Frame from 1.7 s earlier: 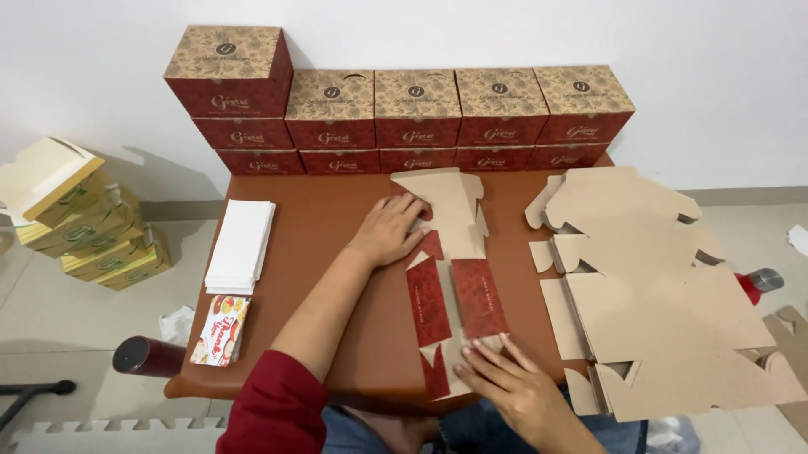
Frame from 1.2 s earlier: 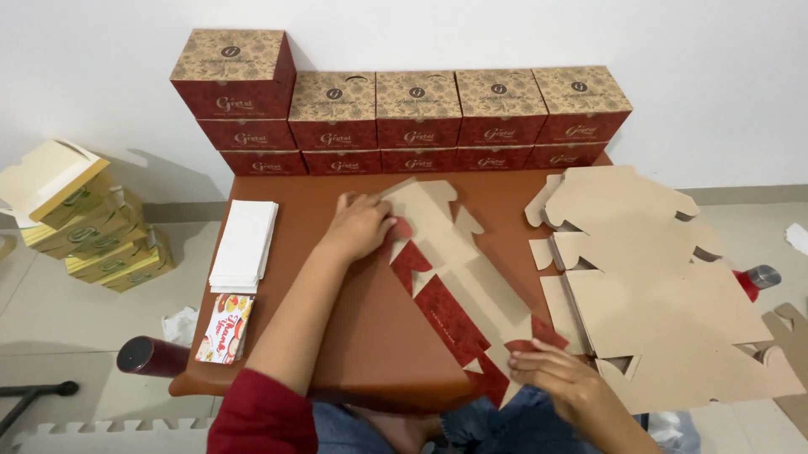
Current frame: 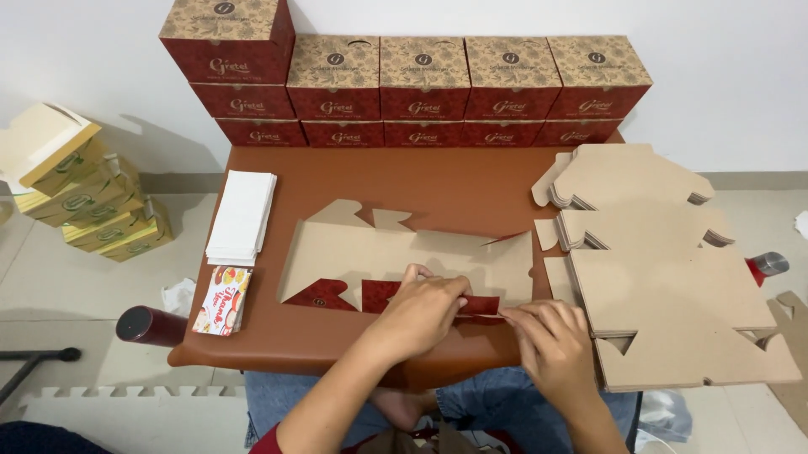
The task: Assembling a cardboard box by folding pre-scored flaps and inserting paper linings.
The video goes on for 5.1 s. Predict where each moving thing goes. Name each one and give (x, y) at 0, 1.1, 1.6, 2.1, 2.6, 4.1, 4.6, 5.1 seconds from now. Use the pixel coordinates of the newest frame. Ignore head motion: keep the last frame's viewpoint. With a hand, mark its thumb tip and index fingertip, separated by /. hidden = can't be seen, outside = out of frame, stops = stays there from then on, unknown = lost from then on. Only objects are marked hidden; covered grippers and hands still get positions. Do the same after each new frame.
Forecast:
red and tan patterned cardboard box: (407, 265) (424, 260) (406, 270) (403, 271) (413, 264) stops
left hand: (461, 299)/(456, 305) (412, 325)/(420, 315) (416, 376)/(423, 362) (396, 377)/(400, 367) (390, 348)/(389, 321) (405, 341)/(405, 321) (390, 340)/(397, 310) (394, 309)/(401, 301)
right hand: (518, 326)/(505, 312) (562, 308)/(555, 299) (462, 377)/(440, 349) (426, 329)/(429, 328) (415, 324)/(409, 323) (426, 328)/(408, 319) (474, 308)/(466, 281) (474, 323)/(462, 316)

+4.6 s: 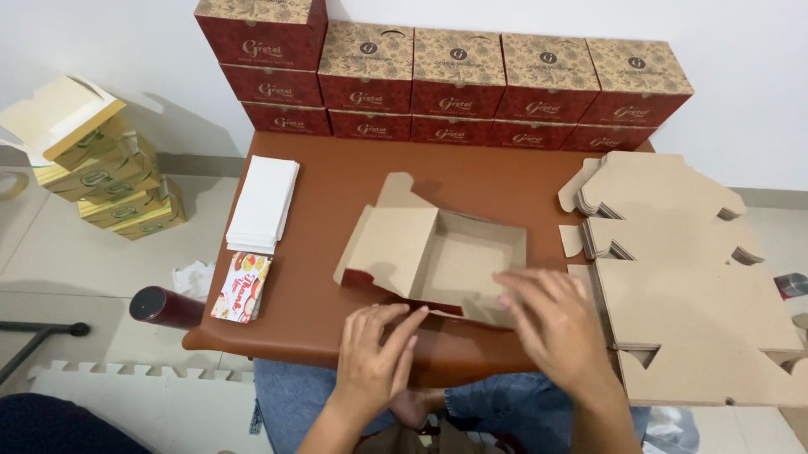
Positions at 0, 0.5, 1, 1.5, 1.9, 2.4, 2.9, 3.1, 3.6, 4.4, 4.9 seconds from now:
red and tan patterned cardboard box: (432, 259) (431, 255) (433, 255) (431, 251) (430, 255) (459, 226) stops
white paper liner: (263, 201) (263, 201) (263, 201) (263, 201) (263, 201) (263, 201) (263, 201) (263, 201) (264, 196) (445, 213) (457, 239)
left hand: (412, 335)/(421, 306) (418, 305)/(426, 297) (427, 318)/(440, 303) (440, 315)/(456, 288) (476, 367)/(477, 318) (412, 289)/(415, 279) (254, 255)/(253, 236) (252, 251)/(255, 236) (253, 250)/(259, 237) (418, 227)/(412, 219) (424, 222)/(421, 219)
right hand: (502, 309)/(494, 280) (498, 324)/(486, 316) (485, 312)/(481, 303) (474, 332)/(459, 310) (507, 320)/(492, 304) (490, 302)/(471, 283) (291, 248)/(277, 243) (274, 228)/(268, 221) (271, 212)/(269, 211) (507, 205)/(515, 176) (497, 222)/(485, 221)

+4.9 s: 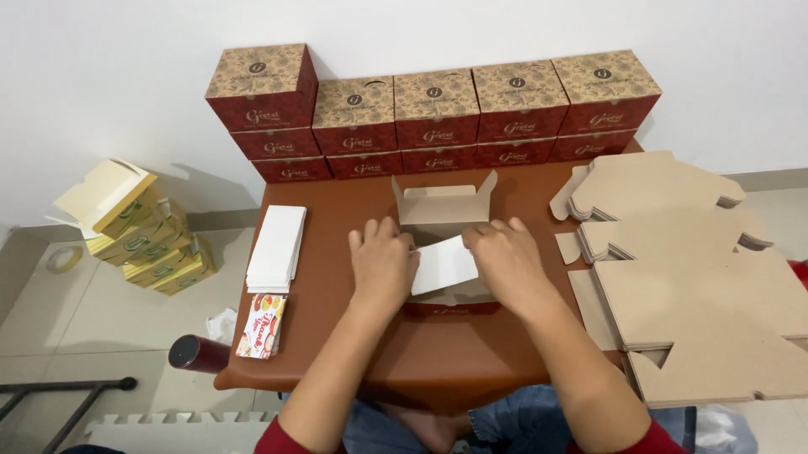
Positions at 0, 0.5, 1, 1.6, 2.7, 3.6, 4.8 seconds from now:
left hand: (411, 252)/(408, 250) (409, 241)/(415, 245) (415, 244)/(420, 245) (268, 360)/(209, 340) (257, 358)/(214, 332) (254, 359)/(221, 329) (228, 350)/(214, 330)
right hand: (479, 244)/(468, 244) (471, 243)/(468, 248) (463, 236)/(468, 238) (269, 345)/(240, 323) (280, 329)/(251, 332) (274, 336)/(249, 334) (261, 333)/(245, 327)

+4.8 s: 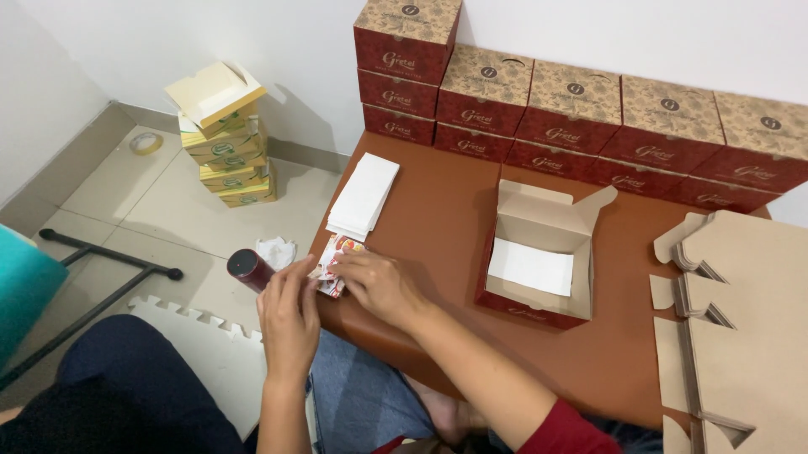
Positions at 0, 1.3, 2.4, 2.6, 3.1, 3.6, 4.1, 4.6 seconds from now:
red and tan patterned cardboard box: (539, 259) (539, 259) (554, 242) (554, 253) (552, 277) (541, 274) (549, 278) (552, 279)
colorful thank-you card: (335, 262) (555, 284) (540, 294) (540, 294) (540, 294) (540, 294) hidden hidden
left hand: (316, 284)/(309, 260) (519, 264)/(520, 263) (507, 187)/(494, 156) (499, 210)/(496, 192) (490, 257)/(493, 216) (484, 284)/(489, 232) (488, 289)/(508, 259) (499, 307)/(505, 288)
right hand: (347, 277)/(335, 267) (573, 277)/(575, 276) (640, 224)/(653, 189) (632, 258)/(644, 230) (618, 289)/(630, 261) (596, 304)/(603, 269) (616, 321)/(606, 273) (613, 336)/(605, 303)

